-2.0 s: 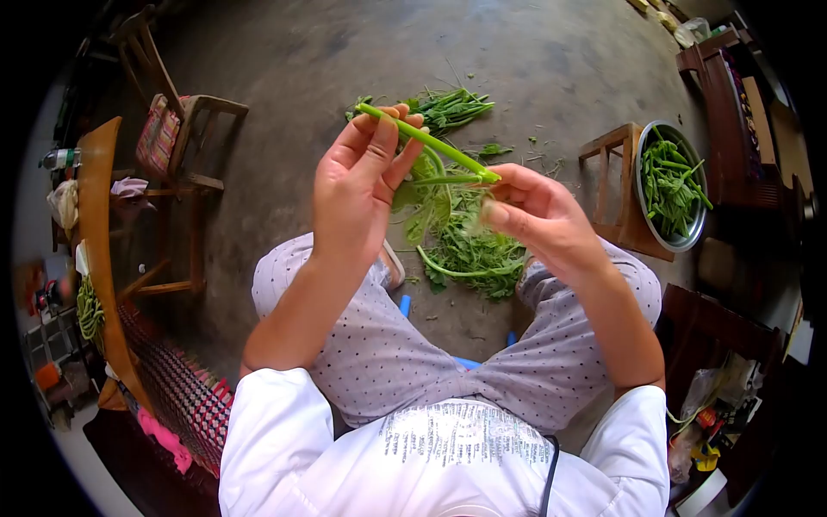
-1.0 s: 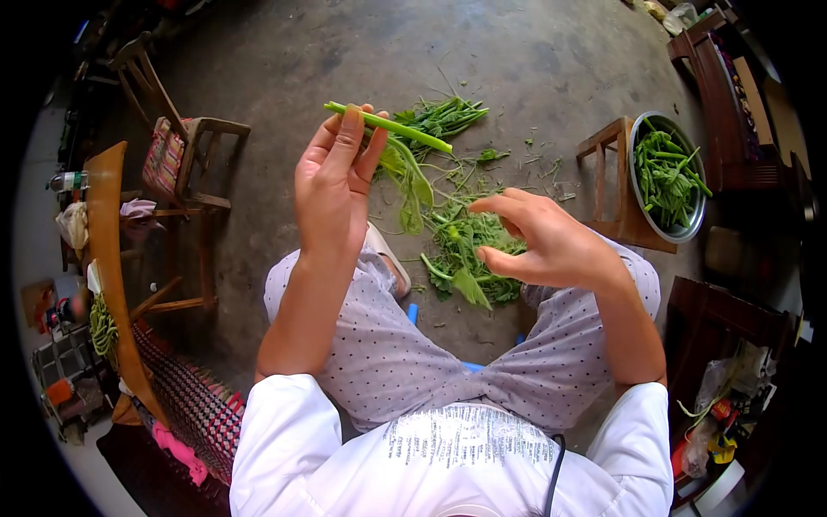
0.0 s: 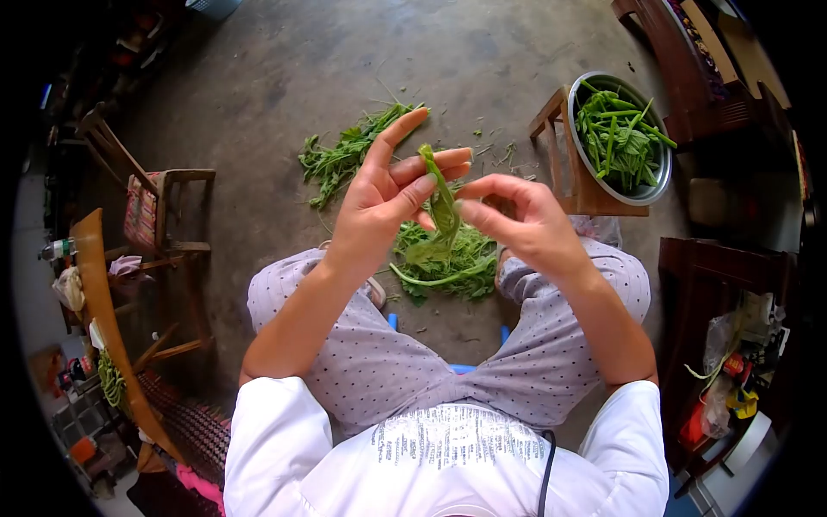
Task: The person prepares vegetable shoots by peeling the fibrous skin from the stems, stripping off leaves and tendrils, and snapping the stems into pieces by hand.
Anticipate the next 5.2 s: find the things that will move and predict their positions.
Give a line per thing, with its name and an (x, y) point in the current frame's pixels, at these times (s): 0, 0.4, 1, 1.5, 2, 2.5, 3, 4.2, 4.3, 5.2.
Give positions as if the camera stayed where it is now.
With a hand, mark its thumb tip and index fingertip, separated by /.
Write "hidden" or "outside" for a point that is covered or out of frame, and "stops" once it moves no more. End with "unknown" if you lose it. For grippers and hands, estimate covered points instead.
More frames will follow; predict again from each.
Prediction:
leafy green vegetable shoot: (441, 200) (420, 182) (402, 205) (370, 201) (267, 175) (320, 194) (348, 198) (345, 194) (354, 197) (342, 199)
left hand: (432, 178)/(419, 115) (422, 185)/(418, 170) (398, 204)/(398, 181) (342, 179)/(358, 165) (226, 172)/(233, 149) (287, 182)/(296, 164) (320, 192)/(325, 173) (321, 188)/(324, 173) (329, 191)/(333, 176) (322, 178)/(335, 176)
right hand: (469, 203)/(463, 203) (434, 213)/(444, 208) (413, 188)/(416, 189) (403, 214)/(409, 207) (481, 210)/(488, 202) (368, 216)/(362, 197) (378, 195)/(374, 184) (361, 188)/(360, 185) (359, 185)/(357, 182) (366, 220)/(365, 210)

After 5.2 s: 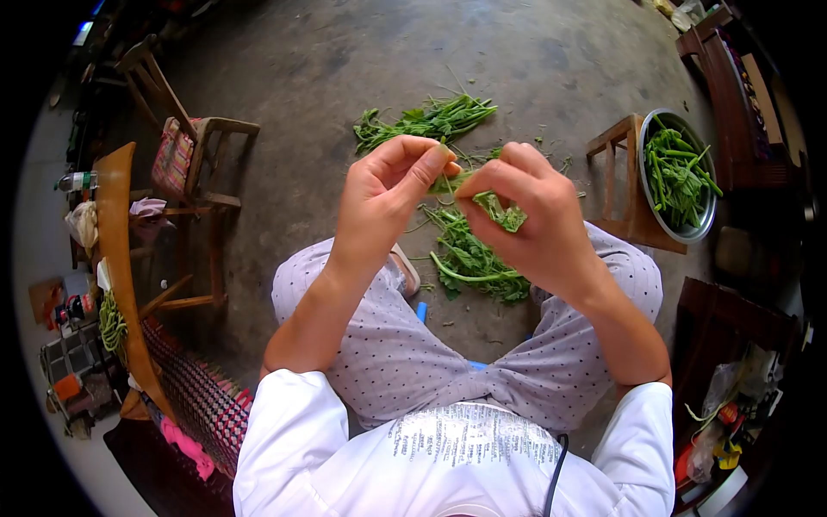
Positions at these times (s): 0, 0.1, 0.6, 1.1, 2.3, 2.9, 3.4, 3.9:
leafy green vegetable shoot: (455, 178) (452, 174) (442, 161) (442, 175) (491, 164) (524, 163) (555, 194) (523, 190)
clump of fibrous peelings and leaves: hidden hidden hidden hidden hidden (662, 220) (599, 217) hidden
left hand: (438, 152)/(446, 153) (422, 142)/(434, 145) (395, 134)/(411, 135) (411, 137)/(436, 134) (462, 151)/(481, 131) (505, 128)/(519, 115) (550, 189)/(553, 156) (512, 198)/(520, 165)
right hand: (476, 206)/(481, 196) (471, 224)/(473, 215) (458, 245)/(458, 230) (469, 192)/(474, 175) (507, 175)/(513, 190) (679, 192)/(664, 185) (566, 198)/(563, 188) (536, 197)/(543, 188)

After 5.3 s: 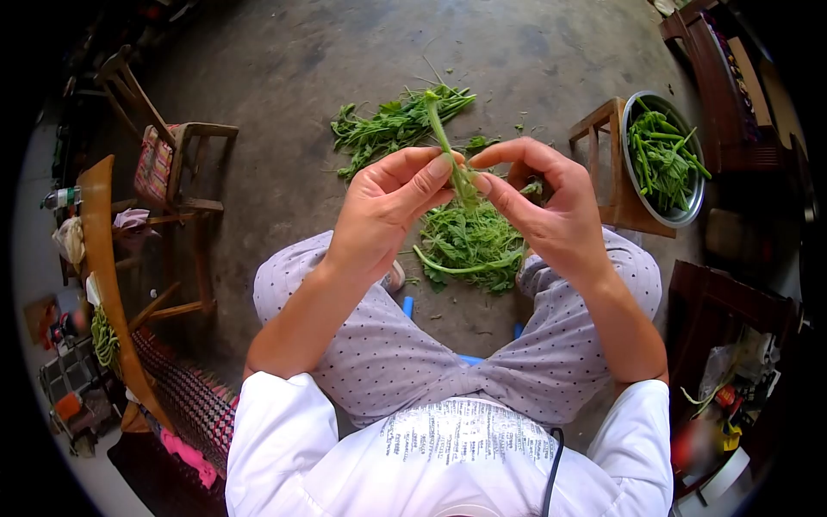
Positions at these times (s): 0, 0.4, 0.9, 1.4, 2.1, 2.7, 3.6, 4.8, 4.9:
leafy green vegetable shoot: (452, 162) (454, 160) (453, 159) (457, 156) (443, 169) stops
clump of fibrous peelings and leaves: (532, 189) (525, 194) (506, 199) (527, 174) (541, 182) (503, 182) (562, 133) (508, 181) (507, 181)
left hand: (436, 167)/(455, 156) (448, 171)/(455, 157) (447, 178)/(451, 162) (447, 179)/(454, 158) (430, 189)/(442, 161) (434, 192)/(440, 158) (434, 202)/(447, 166) unknown
right hand: (478, 186)/(476, 170) (476, 184)/(476, 168) (472, 188)/(482, 176) (500, 156)/(504, 146) (537, 131)/(530, 141) (457, 186)/(456, 175) (565, 97)/(549, 92) (459, 184)/(457, 174) (459, 185)/(458, 172)

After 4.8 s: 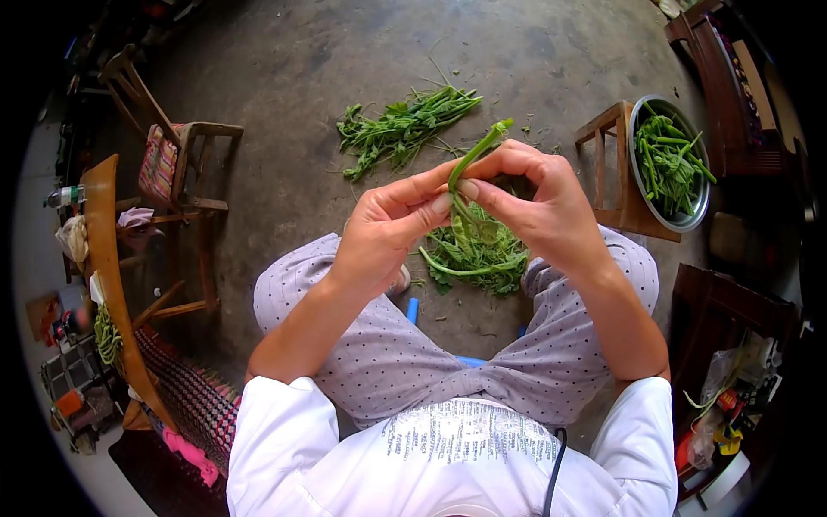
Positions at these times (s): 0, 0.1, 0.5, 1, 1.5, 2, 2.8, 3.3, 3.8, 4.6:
leafy green vegetable shoot: (456, 178) (455, 179) (456, 180) (451, 179) (474, 193) (456, 192) (459, 173) (458, 187) (448, 194) (450, 185)
clump of fibrous peelings and leaves: (517, 187) (516, 188) (505, 192) (520, 179) (535, 165) (521, 181) (501, 204) (555, 163) (531, 179) (495, 194)
right hand: (468, 190)/(466, 179) (469, 191)/(467, 178) (470, 189)/(468, 176) (544, 127)/(539, 121) (492, 163)/(489, 160) (491, 180)/(497, 174) (475, 199)/(477, 189) (551, 117)/(539, 112) (498, 183)/(489, 179) (462, 191)/(464, 185)

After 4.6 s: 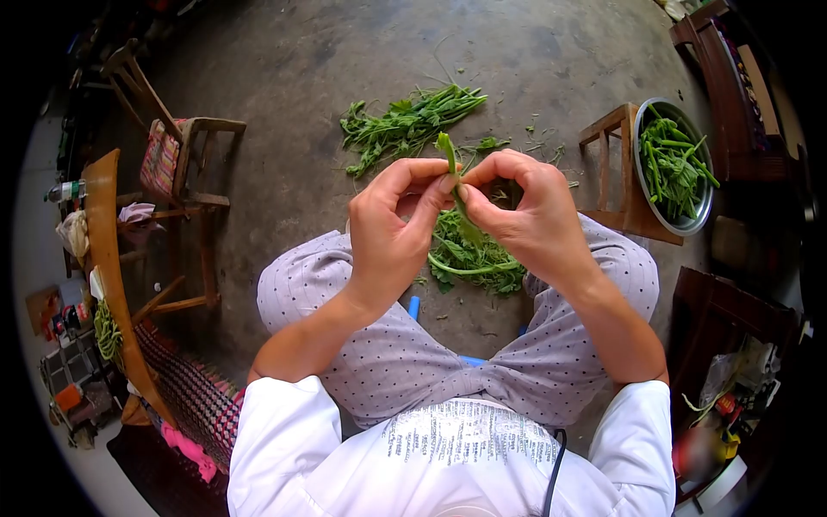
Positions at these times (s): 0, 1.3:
clump of fibrous peelings and leaves: (501, 195) (582, 137)
right hand: (468, 192)/(470, 185) (621, 93)/(600, 107)

